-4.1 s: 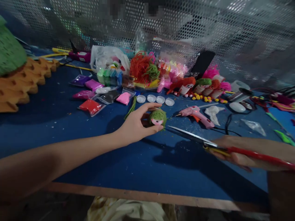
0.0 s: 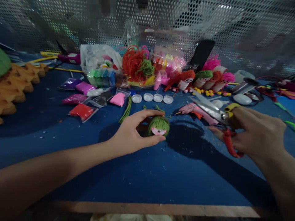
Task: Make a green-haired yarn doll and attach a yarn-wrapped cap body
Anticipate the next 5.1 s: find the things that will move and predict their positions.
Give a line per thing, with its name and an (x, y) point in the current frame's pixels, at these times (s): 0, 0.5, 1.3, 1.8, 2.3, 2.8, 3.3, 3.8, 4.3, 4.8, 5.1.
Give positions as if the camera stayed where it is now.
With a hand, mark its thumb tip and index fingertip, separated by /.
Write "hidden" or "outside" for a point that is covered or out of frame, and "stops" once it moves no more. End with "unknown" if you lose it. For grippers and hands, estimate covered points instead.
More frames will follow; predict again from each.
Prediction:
green-haired yarn doll: (159, 128) (159, 129) (159, 128) (159, 127) (153, 116) (157, 125) (157, 126) (159, 128) stops
large scissors with red and yellow handles: (221, 117) (214, 126) (212, 130) (216, 132) (214, 146) (214, 128) (211, 128) stops
left hand: (163, 140)/(163, 115) (164, 144)/(164, 116) (166, 141)/(164, 116) (165, 141)/(163, 115) (161, 126)/(155, 106) (165, 137)/(161, 114) (166, 138)/(161, 116) (166, 139)/(163, 117) stops
right hand: (211, 123)/(234, 128) (211, 122)/(237, 131) (215, 126)/(236, 133) (225, 125)/(239, 135) (218, 134)/(241, 139) (221, 121)/(244, 133) (217, 122)/(243, 134) (220, 125)/(240, 133) (215, 124)/(241, 132) (221, 124)/(242, 133) (221, 124)/(242, 135)

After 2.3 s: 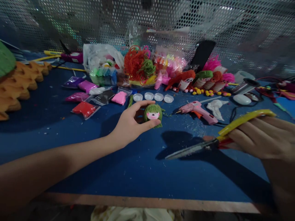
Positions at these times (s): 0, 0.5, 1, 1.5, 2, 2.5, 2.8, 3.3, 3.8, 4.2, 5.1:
green-haired yarn doll: (153, 114) (157, 122) (158, 124) (159, 125) (158, 125) (159, 126) stops
large scissors with red and yellow handles: (212, 144) (213, 126) (210, 126) (210, 127) (210, 127) (211, 127) (210, 128) (211, 128) (211, 128) (213, 127) (209, 128)
left hand: (161, 123)/(155, 104) (165, 134)/(161, 112) (166, 135)/(162, 114) (166, 136)/(163, 115) (165, 137)/(163, 114) (166, 138)/(163, 116) stops
right hand: (217, 132)/(239, 137) (220, 119)/(241, 130) (216, 120)/(241, 132) (218, 123)/(238, 131) (214, 122)/(239, 130) (219, 122)/(240, 131) (220, 122)/(240, 133) (221, 122)/(239, 132) (220, 122)/(240, 134) (217, 123)/(235, 125) (219, 125)/(234, 130)

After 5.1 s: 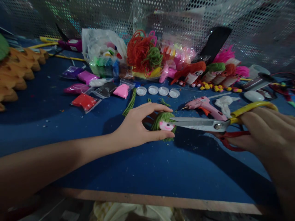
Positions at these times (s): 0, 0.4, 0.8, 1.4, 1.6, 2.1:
right hand: (231, 124)/(247, 129) (229, 120)/(248, 130) (229, 120)/(248, 132) (223, 127)/(249, 127) (227, 124)/(246, 126) (225, 124)/(247, 128)

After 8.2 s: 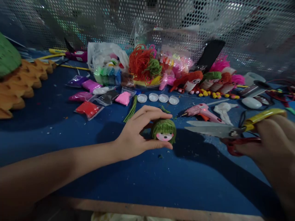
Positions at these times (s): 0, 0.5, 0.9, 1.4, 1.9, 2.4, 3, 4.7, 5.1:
green-haired yarn doll: (164, 131) (164, 130) (164, 126) (165, 123) (175, 127) (171, 122) (171, 122) (156, 107) (153, 108)
large scissors with red and yellow handles: (234, 133) (224, 131) (227, 123) (197, 138) (209, 144) (209, 144) (209, 144) (195, 136) (227, 120)
left hand: (174, 150)/(172, 120) (170, 141)/(176, 123) (167, 135)/(177, 130) (173, 134)/(172, 111) (189, 141)/(178, 110) (180, 132)/(178, 110) (177, 131)/(180, 112) (161, 105)/(161, 92) (162, 111)/(154, 96)
right hand: (232, 128)/(265, 146) (220, 127)/(248, 137) (226, 123)/(253, 129) (212, 150)/(207, 137) (174, 128)/(177, 113) (186, 121)/(179, 112) (185, 117)/(178, 113) (222, 150)/(204, 140) (222, 125)/(237, 117)

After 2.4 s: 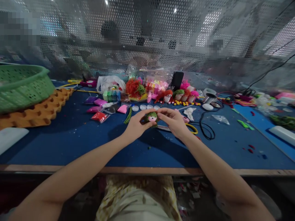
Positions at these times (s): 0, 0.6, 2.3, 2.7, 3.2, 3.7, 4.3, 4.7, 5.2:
green-haired yarn doll: (152, 118) (152, 118) (144, 111) (142, 112) (148, 124) (148, 126) stops
large scissors with red and yellow handles: (177, 131) (177, 131) (173, 130) (185, 116) (182, 124) (181, 126) (180, 126) stops
left hand: (157, 123)/(155, 111) (156, 123)/(156, 112) (146, 109)/(146, 103) (146, 112)/(142, 105) (152, 131)/(153, 117) (153, 134)/(155, 120) stops
right hand: (157, 115)/(156, 112) (157, 114)/(156, 113) (189, 136)/(179, 132) (185, 120)/(191, 114) (180, 123)/(191, 123) (179, 125)/(190, 124) (182, 123)/(189, 125) (185, 123)/(189, 127) (182, 123)/(190, 128)

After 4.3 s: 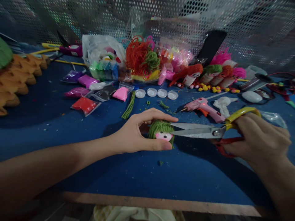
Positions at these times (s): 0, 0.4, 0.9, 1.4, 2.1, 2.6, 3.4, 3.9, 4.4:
green-haired yarn doll: (162, 133) (162, 132) (162, 132) (162, 132) (162, 127) (161, 126) (161, 127) (161, 128) (162, 129)
large scissors with red and yellow handles: (216, 132) (216, 134) (215, 134) (216, 135) (220, 132) (219, 132) (212, 134) (211, 134) (210, 136)
left hand: (171, 149)/(177, 124) (170, 149)/(179, 124) (170, 149)/(178, 124) (169, 148)/(178, 124) (169, 145)/(169, 115) (170, 143)/(171, 115) (172, 141)/(172, 112) (172, 141)/(175, 113) (173, 145)/(176, 114)
right hand: (220, 127)/(235, 133) (226, 127)/(234, 135) (222, 127)/(237, 139) (220, 132)/(238, 140) (224, 124)/(243, 136) (224, 126)/(242, 136) (226, 126)/(235, 132) (223, 126)/(236, 133) (223, 129)/(233, 132)

